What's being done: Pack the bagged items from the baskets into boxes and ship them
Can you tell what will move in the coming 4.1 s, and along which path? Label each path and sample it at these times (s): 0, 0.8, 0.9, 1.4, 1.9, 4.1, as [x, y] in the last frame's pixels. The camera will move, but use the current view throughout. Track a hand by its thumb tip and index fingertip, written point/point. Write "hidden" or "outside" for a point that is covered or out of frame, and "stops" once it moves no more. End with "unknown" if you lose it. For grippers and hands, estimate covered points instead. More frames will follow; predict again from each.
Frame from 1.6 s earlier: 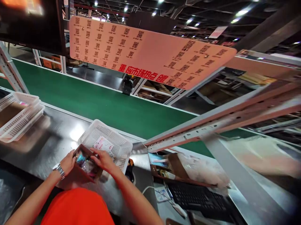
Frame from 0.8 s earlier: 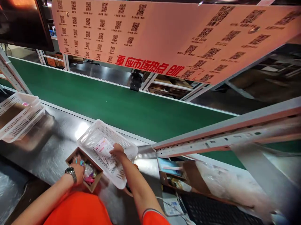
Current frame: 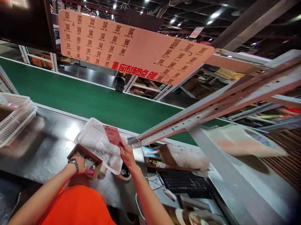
small brown cardboard box: [86, 162] [84, 161] [84, 162] [84, 162] [83, 161] [87, 170]
pink and white flat packet: [113, 135] [85, 161] [86, 162] [85, 163] [82, 160] hidden
left hand: [88, 168]/[82, 162] [81, 162]/[81, 165] [82, 163]/[81, 165] [82, 162]/[80, 162] [79, 169]/[76, 159] [81, 153]/[83, 153]
right hand: [119, 146]/[115, 139] [89, 166]/[86, 162] [92, 167]/[91, 158] [87, 163]/[94, 155] [87, 161]/[92, 155] [118, 165]/[124, 159]

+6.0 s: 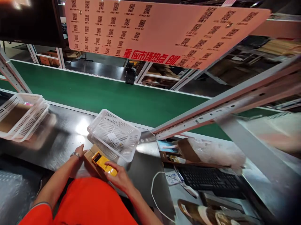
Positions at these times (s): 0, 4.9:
yellow tape dispenser: [103, 164] [143, 170]
white shipping label: [113, 139] [122, 209]
right hand: [105, 173]/[103, 165] [133, 221]/[135, 208]

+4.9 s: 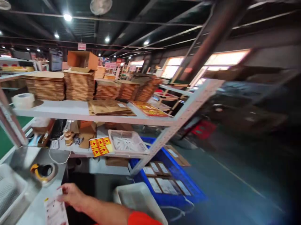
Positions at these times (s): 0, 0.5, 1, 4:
white shipping label: [56, 209] [97, 161] [113, 157] outside
right hand: [55, 202]/[55, 194] [109, 165]/[104, 172] [125, 162]/[120, 167] outside

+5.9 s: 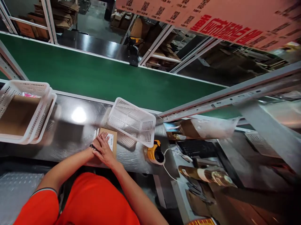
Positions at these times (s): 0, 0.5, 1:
right hand: [93, 152]/[91, 143] [96, 155]/[95, 154] [103, 160]/[98, 159]

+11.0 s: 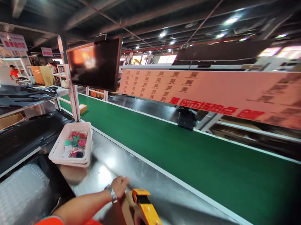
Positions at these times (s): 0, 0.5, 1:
folding brown cardboard box: [129, 207] [125, 222] [126, 223]
left hand: [132, 180]/[132, 189] [135, 191]/[128, 195] [122, 182]/[121, 187]

